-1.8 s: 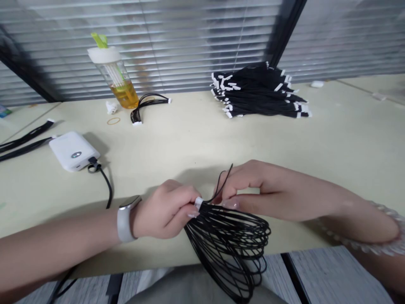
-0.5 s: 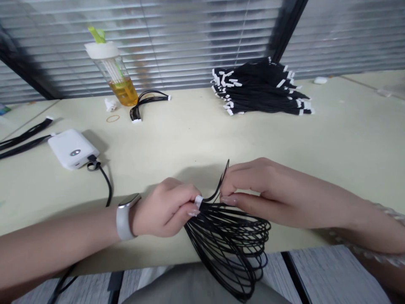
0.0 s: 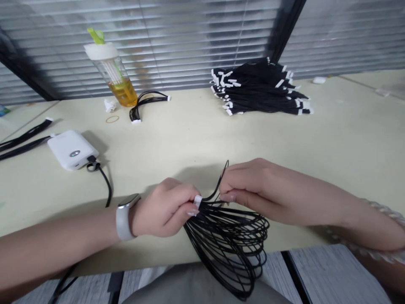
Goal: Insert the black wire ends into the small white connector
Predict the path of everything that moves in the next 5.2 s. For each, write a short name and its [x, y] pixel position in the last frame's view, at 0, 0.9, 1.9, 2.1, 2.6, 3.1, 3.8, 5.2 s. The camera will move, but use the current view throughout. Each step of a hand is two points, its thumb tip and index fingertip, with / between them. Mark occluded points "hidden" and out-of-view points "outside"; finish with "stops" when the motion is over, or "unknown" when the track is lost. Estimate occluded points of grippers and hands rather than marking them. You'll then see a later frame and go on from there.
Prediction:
black wire harness with white connectors: [228, 238] [227, 237] [228, 237] [229, 237] [228, 237] [227, 236] [225, 222] [205, 210]
left hand: [201, 211]/[195, 211] [200, 211]/[194, 211] [202, 210]/[195, 211] [202, 210]/[195, 209] [201, 206]/[194, 211] [201, 206]/[196, 210] [199, 193]/[192, 205] [193, 169]/[180, 187]
right hand: [225, 197]/[237, 208] [236, 187]/[227, 200] [224, 200]/[244, 216] [225, 200]/[243, 216] [239, 193]/[239, 206] [230, 198]/[228, 197] [223, 185]/[222, 193] [206, 189]/[205, 191]

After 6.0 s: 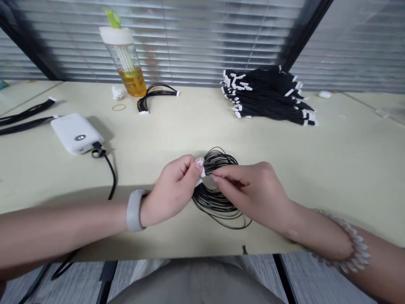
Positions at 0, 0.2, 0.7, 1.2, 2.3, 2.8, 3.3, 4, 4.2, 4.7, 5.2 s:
black wire harness with white connectors: [216, 196] [217, 194] [221, 194] [223, 195] [225, 195] [223, 195] [220, 197] stops
right hand: [219, 177]/[216, 186] [223, 177]/[219, 182] [244, 182]/[226, 194] [232, 209]/[241, 203] [237, 200]/[244, 178] [244, 159]/[229, 172] [231, 187]/[228, 183] [229, 182]/[225, 182] [229, 182]/[225, 185] stops

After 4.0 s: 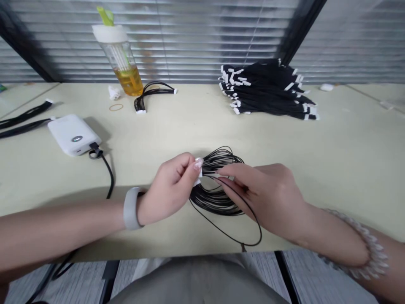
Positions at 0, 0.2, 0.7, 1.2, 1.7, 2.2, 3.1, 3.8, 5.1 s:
black wire harness with white connectors: [216, 196] [216, 197] [216, 197] [215, 198] [221, 201] [224, 207] [223, 200] stops
left hand: [202, 161]/[193, 180] [201, 161]/[191, 180] [201, 161]/[191, 181] [201, 160]/[191, 180] [205, 164]/[193, 183] [207, 170]/[194, 186] [205, 164]/[192, 181] [204, 161]/[192, 179] [200, 165]/[190, 182]
right hand: [225, 180]/[222, 180] [225, 180]/[222, 183] [227, 180]/[222, 182] [225, 179]/[224, 184] [228, 180]/[229, 184] [226, 182]/[243, 196] [246, 195]/[261, 202] unknown

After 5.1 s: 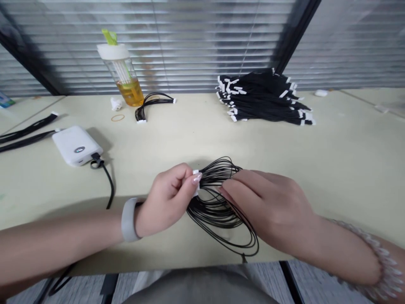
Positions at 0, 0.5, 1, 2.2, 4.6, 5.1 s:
black wire harness with white connectors: [218, 208] [219, 209] [218, 207] [324, 182] hidden hidden
black wire harness with loose ends: [24, 132] [24, 132] [24, 132] [24, 132] [24, 132] outside
left hand: [198, 174]/[188, 192] [200, 169]/[189, 188] [198, 167]/[188, 186] [206, 216]/[202, 237] [161, 76]/[161, 84] [60, 104]/[60, 94]
right hand: [237, 189]/[234, 201] [237, 189]/[234, 202] [229, 185]/[228, 191] unknown

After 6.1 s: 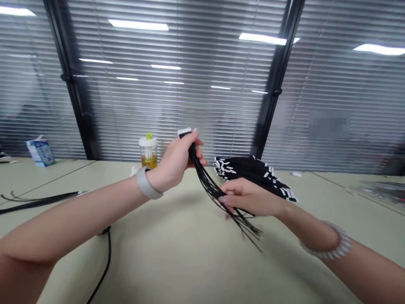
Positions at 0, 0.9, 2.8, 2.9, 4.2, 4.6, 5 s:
black wire harness with loose ends: [212, 187] [206, 228] [219, 232] [212, 227] [212, 234] [215, 230] [221, 234]
left hand: [196, 128]/[201, 146] [179, 213]/[171, 220] [170, 224]/[181, 219] [169, 223]/[179, 218] [181, 223]/[180, 221] [178, 219]/[179, 218] [180, 223]/[181, 226]
right hand: [219, 200]/[224, 209] [259, 214]/[259, 213] unknown

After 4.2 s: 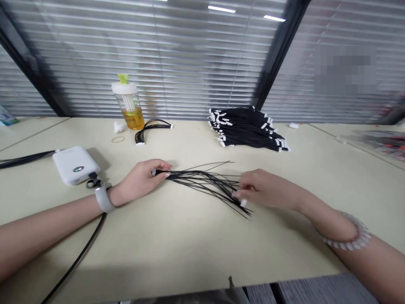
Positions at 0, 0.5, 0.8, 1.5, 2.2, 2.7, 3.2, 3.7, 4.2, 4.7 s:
black wire harness with loose ends: [202, 180] [206, 176] [214, 178] [205, 181] [201, 176] [200, 184] [197, 189] [205, 206] [210, 213] [209, 207]
left hand: [171, 173]/[171, 171] [168, 169]/[170, 168] [169, 173]/[172, 176] [166, 168]/[165, 173] [163, 165]/[163, 169] [170, 170]/[169, 177] [174, 167]/[168, 175] [179, 172]/[172, 184] [188, 174]/[179, 189] [179, 170]/[174, 185]
right hand: [236, 194]/[252, 200] [247, 168]/[246, 168] [269, 173]/[272, 186] [253, 177]/[244, 181] [258, 158]/[245, 156] [257, 124]/[254, 111] [224, 121]/[210, 181] [185, 183]/[187, 189] [183, 176]/[182, 176] [200, 162]/[203, 163]

